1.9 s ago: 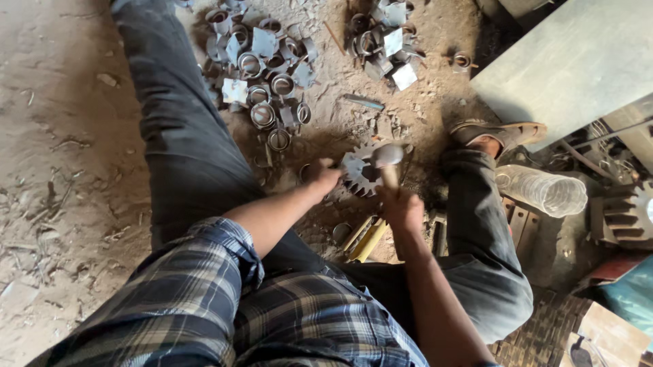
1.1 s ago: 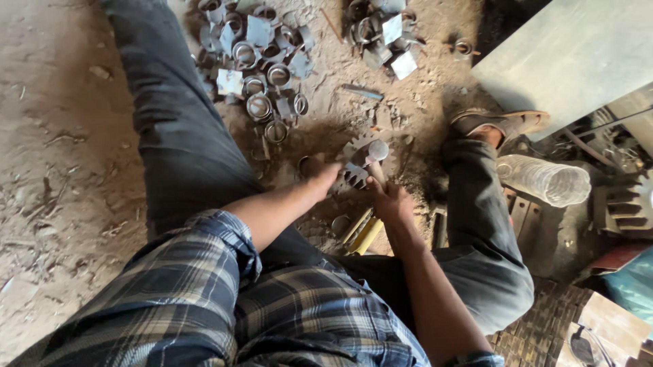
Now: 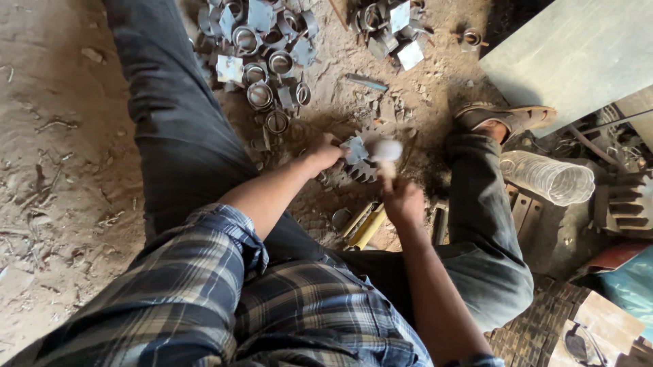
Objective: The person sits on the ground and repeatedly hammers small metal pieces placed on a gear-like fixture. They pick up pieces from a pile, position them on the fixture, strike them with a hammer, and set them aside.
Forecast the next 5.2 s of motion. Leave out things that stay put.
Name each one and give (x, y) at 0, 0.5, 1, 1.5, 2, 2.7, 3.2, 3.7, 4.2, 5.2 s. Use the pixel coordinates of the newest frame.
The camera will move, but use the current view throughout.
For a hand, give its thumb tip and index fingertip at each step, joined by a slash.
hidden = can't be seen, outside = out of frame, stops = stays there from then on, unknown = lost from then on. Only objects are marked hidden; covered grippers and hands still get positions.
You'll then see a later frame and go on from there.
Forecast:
wooden-handled hammer: (388, 169) (394, 171) (388, 164) (388, 168) (395, 167) (387, 165) (398, 158) (383, 161) (378, 167) (388, 166)
left hand: (351, 150)/(348, 149) (350, 155)/(344, 149) (354, 160)/(345, 165) (349, 155)/(344, 159) (355, 152)/(348, 143) (350, 157)/(344, 145) (347, 150)/(345, 151) (345, 147)/(338, 142) (346, 151)/(341, 144) (354, 153)/(349, 150)
right hand: (382, 171)/(387, 182) (382, 172)/(392, 181) (378, 175)/(382, 185) (380, 171)/(386, 176) (382, 170)/(386, 176) (374, 177)/(384, 186) (388, 165)/(389, 182) (379, 169)/(379, 185) (371, 179)/(377, 192) (384, 176)/(386, 190)

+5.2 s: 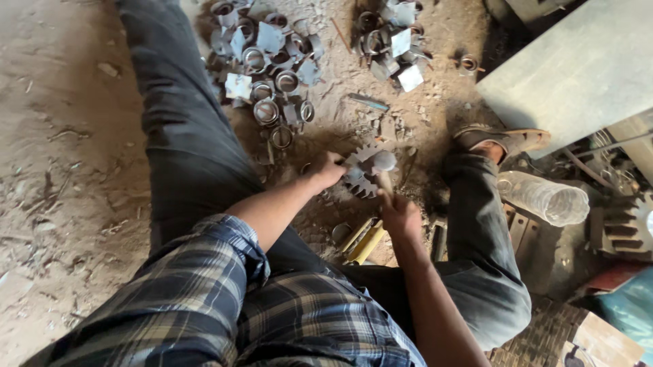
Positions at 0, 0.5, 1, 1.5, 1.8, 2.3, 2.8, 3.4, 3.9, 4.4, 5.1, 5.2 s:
wooden-handled hammer: (385, 180) (377, 177) (398, 175) (389, 176) (402, 181) (400, 177) (384, 177) (373, 181) (373, 184) (374, 178) stops
square metal plate with ring: (351, 171) (350, 169) (350, 165) (348, 166) (351, 167) (348, 169) (342, 165) (328, 140) (395, 4) stops
square metal plate with ring: (306, 111) (306, 111) (306, 111) (306, 111) (306, 111) (306, 111) (306, 111) (306, 111) (306, 106) (306, 101) (320, 108) (333, 110)
left hand: (352, 168)/(347, 165) (346, 167)/(344, 162) (348, 169)/(340, 167) (350, 170)/(337, 149) (349, 170)/(336, 148) (347, 173)/(337, 144) (344, 165)/(337, 142) (336, 138)/(332, 122) (367, 58)/(341, 71) (291, 90)/(292, 86) (306, 106)/(302, 105) (315, 99)/(312, 96)
right hand: (380, 190)/(383, 205) (372, 188)/(377, 202) (396, 184)/(390, 192) (383, 185)/(388, 198) (392, 185)/(393, 185) (394, 181)/(389, 183) (378, 190)/(375, 207) (363, 194)/(365, 201) (363, 198)/(363, 207) (362, 195)/(365, 201) stops

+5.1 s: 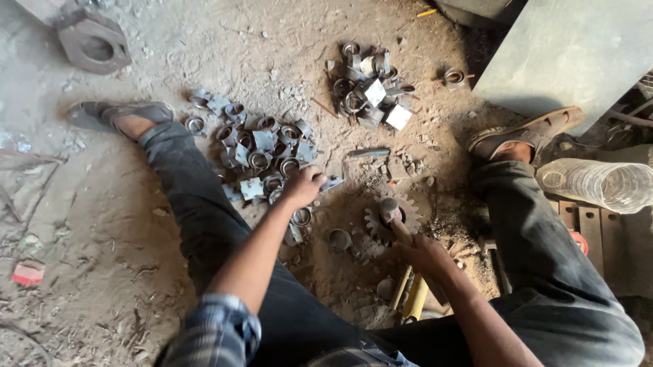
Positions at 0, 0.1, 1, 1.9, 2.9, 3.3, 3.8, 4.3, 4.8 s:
wooden-handled hammer: (399, 227) (400, 227) (410, 223) (424, 221) (418, 217) (400, 223) (417, 211) (408, 218) (411, 220)
square metal plate with ring: (328, 183) (337, 183) (356, 201) (372, 216) (369, 224) (370, 227) (368, 218) stops
left hand: (322, 180)/(319, 180) (325, 174)/(324, 170) (348, 199)/(352, 195) (373, 217)/(359, 211) (373, 223)/(368, 219) (372, 218)/(370, 216) (368, 221)/(363, 216) (371, 220)/(373, 220) (371, 217)/(371, 213)
right hand: (394, 246)/(406, 253) (394, 246)/(406, 254) (407, 239)/(412, 244) (410, 226)/(411, 226) (407, 224)/(412, 220) (396, 233)/(404, 237) (405, 218)/(409, 228) (402, 224)/(410, 231) (404, 225)/(413, 233)

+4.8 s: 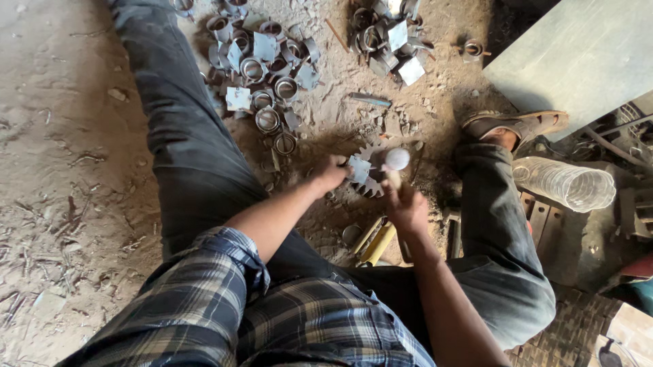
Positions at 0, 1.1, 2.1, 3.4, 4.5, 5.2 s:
left hand: (351, 169)/(351, 166) (351, 176)/(346, 169) (351, 174)/(342, 151) (349, 170)/(351, 172) (349, 176)/(346, 178) (345, 172)/(348, 172)

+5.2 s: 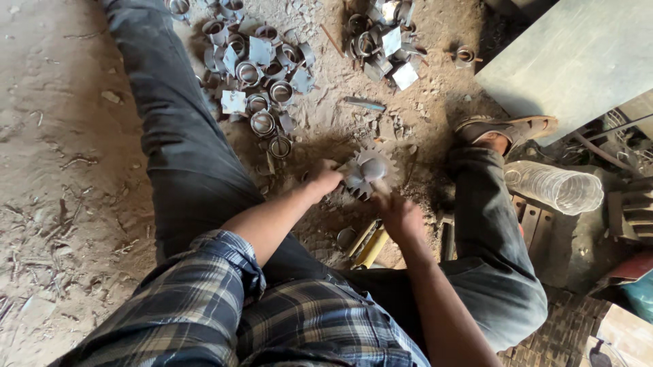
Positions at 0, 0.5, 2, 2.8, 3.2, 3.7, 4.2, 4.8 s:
wooden-handled hammer: (380, 186) (376, 187) (383, 184) (390, 181) (376, 185) (394, 180) (391, 176) (381, 179)
square metal plate with ring: (351, 177) (349, 179) (351, 175) (351, 180) (352, 182) (351, 178) (352, 177) (336, 169)
left hand: (341, 177)/(344, 177) (344, 173)/(343, 170) (351, 174)/(345, 169) (348, 178)/(340, 178) (343, 178)/(346, 174) (345, 180)/(339, 169) (344, 181)/(333, 152) (334, 173)/(326, 149)
right hand: (381, 191)/(381, 199) (373, 193)/(382, 204) (383, 192)/(386, 201) (383, 187)/(384, 199) (369, 194)/(376, 206) (393, 185)/(385, 191) (385, 187)/(385, 200) (376, 188)/(380, 203)

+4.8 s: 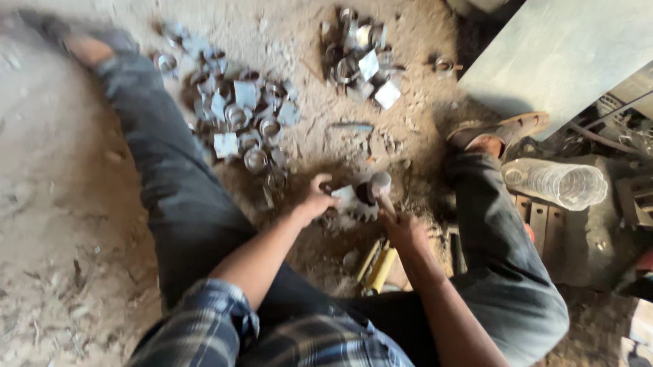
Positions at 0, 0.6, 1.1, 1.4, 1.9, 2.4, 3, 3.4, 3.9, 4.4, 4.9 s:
wooden-handled hammer: (386, 203) (381, 202) (379, 203) (381, 202) (384, 204) (386, 202) (390, 198) (414, 193) (413, 191) (387, 194) (389, 196)
square metal plate with ring: (342, 196) (347, 151) (384, 31) stops
square metal plate with ring: (278, 158) hidden hidden hidden (293, 146) (292, 145) (348, 146) (360, 194) (360, 189) stops
left hand: (340, 201)/(330, 178) (344, 149)/(345, 140) (344, 120)/(334, 123) (282, 128)/(275, 134) (292, 147)/(284, 143) (287, 149)/(293, 146) (332, 145)/(334, 147) (352, 189)/(347, 190) (357, 193)/(353, 190) (354, 191)/(344, 183) (360, 189)/(354, 183)
right hand: (381, 213)/(388, 227) (378, 214)/(387, 221) (374, 218)/(378, 230) (375, 216)/(380, 228) (379, 217)/(384, 220) (377, 215)/(384, 225) (389, 199)/(383, 210) (403, 197)/(404, 209) (409, 192)/(403, 207) (393, 206)/(392, 215) (390, 203)/(391, 216)

